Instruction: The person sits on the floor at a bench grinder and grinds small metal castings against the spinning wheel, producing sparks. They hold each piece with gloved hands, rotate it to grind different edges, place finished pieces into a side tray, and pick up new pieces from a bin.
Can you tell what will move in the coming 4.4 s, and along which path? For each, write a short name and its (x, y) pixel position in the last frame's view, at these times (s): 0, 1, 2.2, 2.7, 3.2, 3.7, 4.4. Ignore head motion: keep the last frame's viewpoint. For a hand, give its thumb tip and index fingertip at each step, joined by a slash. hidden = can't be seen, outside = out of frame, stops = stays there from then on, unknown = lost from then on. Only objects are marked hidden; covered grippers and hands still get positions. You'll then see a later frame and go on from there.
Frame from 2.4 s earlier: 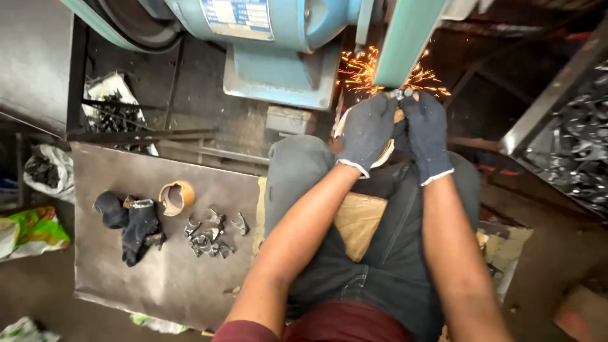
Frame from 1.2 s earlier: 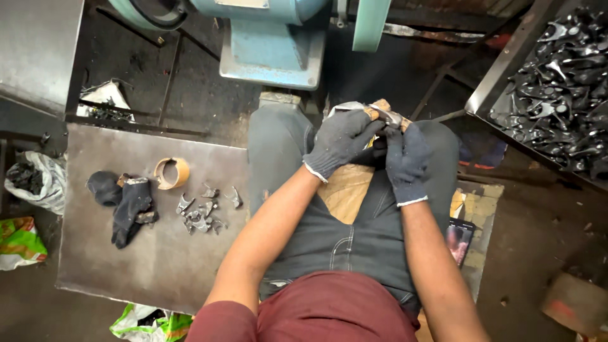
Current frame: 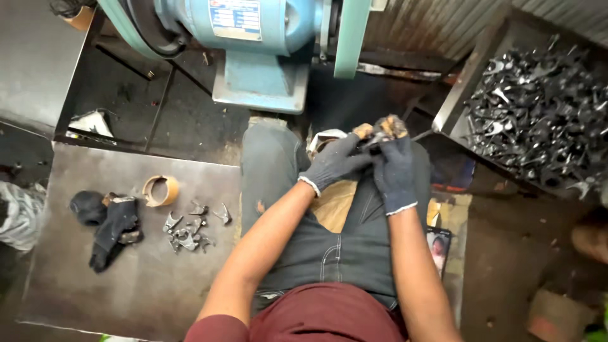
forked metal casting: (378, 139) (362, 140) (367, 102) hidden hidden hidden hidden
left hand: (367, 156)/(366, 133) (353, 139)/(345, 147) (355, 105)/(353, 110) (347, 149)/(342, 143) (367, 151)/(362, 154) (358, 146)/(356, 134) (358, 145)/(354, 126)
right hand: (380, 149)/(387, 127) (364, 141)/(363, 145) (368, 108)/(370, 104) (393, 137)/(401, 134) (484, 122)/(485, 116) (364, 144)/(370, 124) (360, 148)/(374, 134)

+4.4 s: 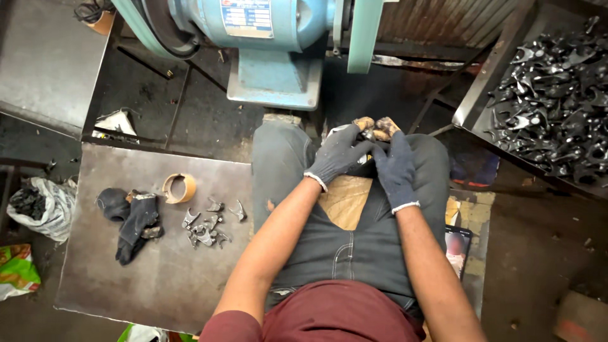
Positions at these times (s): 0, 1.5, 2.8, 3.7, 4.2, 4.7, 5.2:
forked metal casting: (372, 134) (378, 134) (361, 98) (383, 97) (379, 116) hidden hidden
left hand: (371, 144)/(366, 124) (367, 137)/(364, 131) (355, 99)/(348, 107) (372, 101)/(370, 101) (374, 121)/(364, 124) (377, 158)/(370, 151) (373, 146)/(372, 140)
right hand: (374, 146)/(388, 131) (373, 141)/(374, 130) (367, 102)/(361, 109) (387, 106)/(385, 107) (383, 129)/(382, 128) (492, 133)/(510, 128) (478, 111)/(530, 101)

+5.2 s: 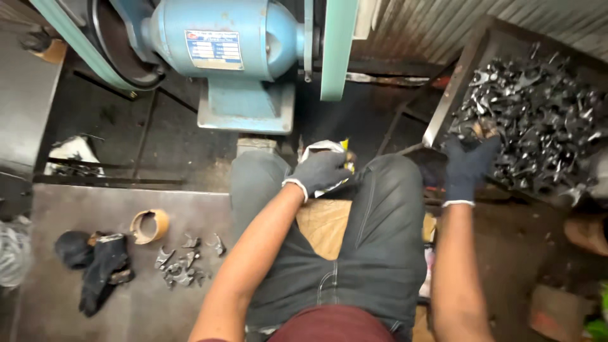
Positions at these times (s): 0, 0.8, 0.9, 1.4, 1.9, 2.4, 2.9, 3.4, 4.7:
forked metal casting: (467, 130) (345, 153) (340, 139) (328, 117) (342, 120) hidden hidden hidden hidden
forked metal casting: hidden hidden hidden hidden hidden hidden (419, 131) (346, 151) (338, 120)
left hand: (351, 172)/(349, 165) (336, 149)/(339, 144) (331, 141)/(332, 145) (322, 116)/(317, 128) (332, 126)/(328, 135) (353, 161)/(347, 160) (354, 158)/(356, 149) (343, 152)/(339, 156) (332, 123)/(327, 124)
right hand: (445, 134)/(491, 123) (355, 159)/(353, 163) (350, 149)/(350, 154) (339, 123)/(334, 124) (350, 131)/(351, 127) (452, 151)/(472, 142) (423, 138)/(430, 125) (350, 155)/(348, 152) (347, 127)/(346, 126)

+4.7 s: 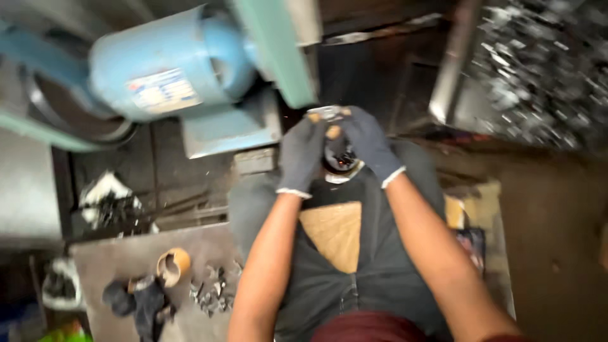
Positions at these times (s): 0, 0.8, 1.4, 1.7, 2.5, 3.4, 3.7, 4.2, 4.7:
forked metal casting: hidden hidden hidden (514, 57) (371, 166) (343, 193) (359, 183) (343, 198) (347, 202)
left hand: (322, 123)/(318, 121) (351, 164)/(345, 160) (385, 192)/(381, 183) (370, 180)/(362, 173) (359, 173)/(365, 165) (336, 199)/(331, 186) (326, 200)/(316, 178) (337, 206)/(329, 183) (332, 205)/(325, 183)
right hand: (342, 119)/(341, 116) (501, 58)/(513, 55) (478, 60)/(500, 48) (502, 57)/(528, 41) (360, 176)/(370, 148) (349, 201)/(338, 188) (369, 178)/(356, 173) (351, 208)/(347, 190) (357, 207)/(354, 198)

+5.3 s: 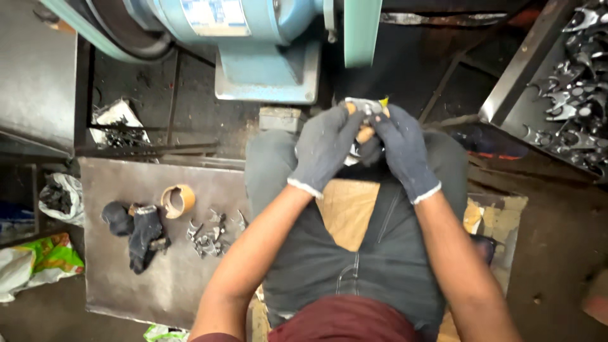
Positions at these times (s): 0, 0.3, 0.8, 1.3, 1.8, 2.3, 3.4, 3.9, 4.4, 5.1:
forked metal casting: (368, 109) (363, 84) (376, 83) hidden hidden hidden hidden hidden hidden hidden
forked metal casting: hidden hidden hidden hidden (390, 124) (393, 130) (386, 124) (362, 92) (378, 80) hidden
left hand: (357, 119)/(348, 127) (357, 87)/(352, 94) (370, 87)/(366, 91) (381, 132)/(374, 132) (397, 131)/(403, 128) (390, 138)/(400, 124) (376, 125)/(373, 124) (359, 87)/(352, 94) (370, 85)/(369, 87) (389, 137)/(381, 134)
right hand: (379, 117)/(374, 121) (371, 91)/(365, 94) (387, 95)/(383, 87) (552, 103)/(558, 91) (385, 146)/(399, 138) (400, 135)/(411, 107) (390, 129)/(389, 122) (373, 92)/(369, 97) (387, 89)/(385, 83) (562, 77)/(591, 54)

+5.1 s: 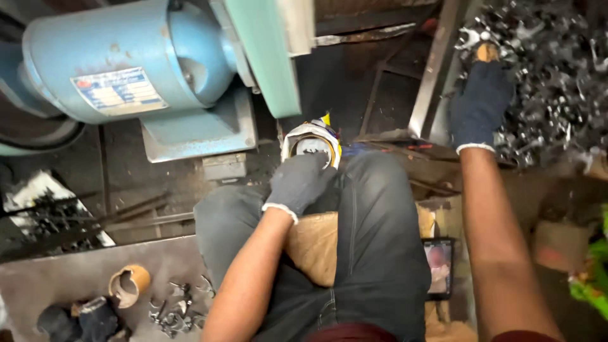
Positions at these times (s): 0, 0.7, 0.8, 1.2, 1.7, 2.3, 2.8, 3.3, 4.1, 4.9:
forked metal casting: hidden (350, 156) (331, 164) (323, 166) (319, 168) (314, 168) (296, 122) (314, 117) hidden hidden
left hand: (332, 170)/(325, 167) (345, 185)/(338, 165) (338, 183)/(332, 168) (317, 177)/(314, 159) (310, 174)/(311, 168) (304, 172)/(298, 175) (289, 129)/(287, 134) (310, 124)/(309, 124) (313, 184)/(306, 179) (319, 186)/(317, 183)
right hand: (464, 86)/(480, 64) (355, 160)/(366, 140) (328, 175)/(330, 151) (332, 173)/(328, 156) (327, 173)/(320, 169) (321, 175)/(313, 175) (305, 127)/(302, 125) (328, 119)/(327, 117) (414, 123)/(428, 110) (460, 104)/(467, 90)

